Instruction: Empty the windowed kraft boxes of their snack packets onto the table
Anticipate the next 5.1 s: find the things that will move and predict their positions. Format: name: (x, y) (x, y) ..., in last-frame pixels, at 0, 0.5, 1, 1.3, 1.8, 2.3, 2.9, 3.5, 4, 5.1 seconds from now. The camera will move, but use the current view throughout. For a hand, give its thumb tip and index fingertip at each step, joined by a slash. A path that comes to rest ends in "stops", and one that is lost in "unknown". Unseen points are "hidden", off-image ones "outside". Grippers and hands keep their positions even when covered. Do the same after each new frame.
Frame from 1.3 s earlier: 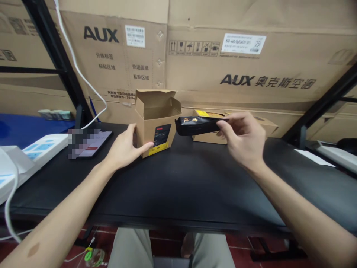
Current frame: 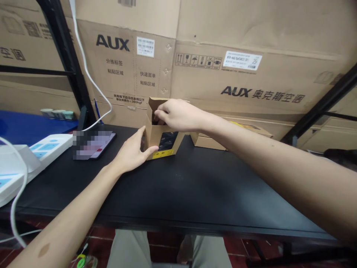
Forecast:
windowed kraft box with yellow label: (164, 136) (165, 137) (168, 137) (175, 140) (179, 143) stops
left hand: (159, 147)/(151, 128) (157, 136)/(145, 109) (159, 127)/(156, 115) (170, 119)/(165, 118) (172, 117)/(171, 112) (170, 121)/(172, 118) (169, 123)/(172, 121) (173, 127)/(171, 121) (175, 133)/(175, 121) (175, 136)/(179, 126)
right hand: (154, 113)/(161, 125) (182, 115)/(183, 115) (179, 110)/(179, 98) (200, 106)/(193, 104) (199, 127)/(193, 122) (198, 130)/(193, 124) (197, 130)/(191, 124) (197, 129)/(191, 125) (194, 131)/(191, 125) (187, 135)/(185, 128)

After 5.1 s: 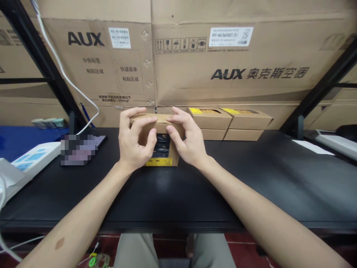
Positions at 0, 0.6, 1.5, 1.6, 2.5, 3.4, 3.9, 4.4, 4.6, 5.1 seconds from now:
windowed kraft box with yellow label: (161, 141) (161, 141) (159, 139) (159, 140) (168, 131) (163, 138) (171, 131) stops
left hand: (156, 131)/(157, 119) (152, 129)/(153, 123) (151, 128)/(147, 117) (151, 127)/(147, 116) (154, 132)/(150, 128) (145, 127)/(143, 128) (153, 130)/(151, 132) (161, 144)/(159, 138) (161, 149)/(159, 143) (161, 153)/(159, 145)
right hand: (167, 129)/(165, 121) (166, 127)/(164, 122) (163, 131)/(165, 117) (164, 131)/(165, 117) (181, 120)/(187, 117) (148, 166)/(149, 158) (160, 151)/(162, 141) (161, 148)/(164, 134) (162, 149)/(166, 142) (164, 150)/(166, 144)

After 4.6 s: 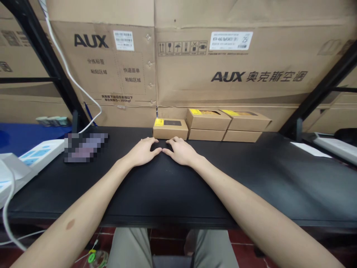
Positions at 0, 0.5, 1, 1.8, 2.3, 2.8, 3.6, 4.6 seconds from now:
windowed kraft box with yellow label: (170, 129) (170, 129) (170, 129) (170, 129) (170, 129) (169, 129) (164, 134) (155, 137)
left hand: (161, 148)/(159, 143) (161, 152)/(159, 145) (161, 152)/(159, 145) (162, 153)/(159, 145) (162, 154)/(160, 146) (162, 154)/(160, 147) (147, 132)/(141, 128) (141, 127)/(136, 128)
right hand: (162, 149)/(166, 142) (164, 149)/(166, 143) (164, 150)/(166, 143) (164, 150)/(166, 143) (164, 149)/(166, 143) (174, 140)/(177, 126) (170, 139)/(169, 134) (161, 146)/(162, 141)

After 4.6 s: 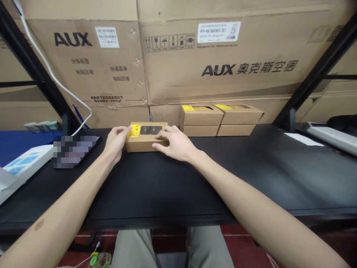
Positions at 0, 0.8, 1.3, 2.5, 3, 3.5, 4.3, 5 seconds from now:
windowed kraft box with yellow label: (147, 136) (151, 130) (142, 132) (139, 134) (140, 133) (144, 134) (148, 133) (153, 131)
left hand: (133, 126)/(128, 128) (141, 135)/(134, 120) (130, 131)/(126, 122) (123, 119)/(120, 121) unknown
right hand: (153, 145)/(155, 139) (171, 126)/(171, 120) (165, 134)/(165, 125) (164, 141)/(161, 115) (170, 133)/(164, 122) (160, 132)/(166, 126) (163, 129)/(169, 127) (168, 127)/(173, 125)

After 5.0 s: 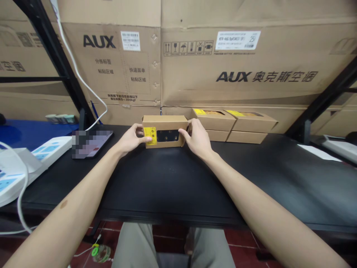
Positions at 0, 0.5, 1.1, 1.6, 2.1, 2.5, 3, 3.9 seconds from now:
right hand: (179, 129)/(185, 127) (180, 130)/(186, 130) (182, 129)/(188, 129) (182, 130)/(189, 129) (181, 130)/(188, 129) (181, 128)/(189, 128) (179, 129)/(179, 122) (184, 122)/(183, 129)

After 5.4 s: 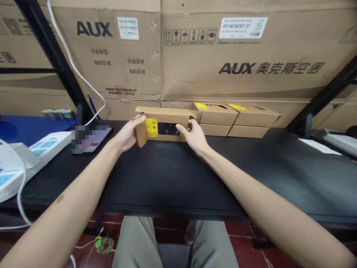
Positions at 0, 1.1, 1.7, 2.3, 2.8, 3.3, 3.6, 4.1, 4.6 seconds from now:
windowed kraft box with yellow label: (166, 125) (183, 117) (196, 98) (203, 73) (186, 99) (178, 84) (180, 88) (172, 79) (181, 93)
right hand: (175, 125)/(181, 125) (189, 98)/(193, 100) (191, 81)/(192, 81) (205, 52)/(194, 55) (183, 85)/(187, 86) (172, 84)/(182, 82) (177, 83)/(183, 82) (171, 71)/(173, 71) (176, 82)/(179, 82)

